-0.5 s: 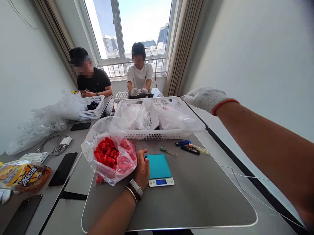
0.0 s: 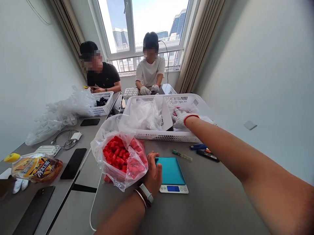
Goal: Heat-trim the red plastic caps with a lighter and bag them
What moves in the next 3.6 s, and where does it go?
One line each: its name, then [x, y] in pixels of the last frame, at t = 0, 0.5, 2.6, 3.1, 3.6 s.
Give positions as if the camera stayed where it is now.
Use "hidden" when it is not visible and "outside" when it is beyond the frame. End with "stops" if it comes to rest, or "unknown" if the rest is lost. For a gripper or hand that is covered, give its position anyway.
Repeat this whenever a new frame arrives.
red plastic cap: hidden hidden hidden [118, 149] [167, 162]

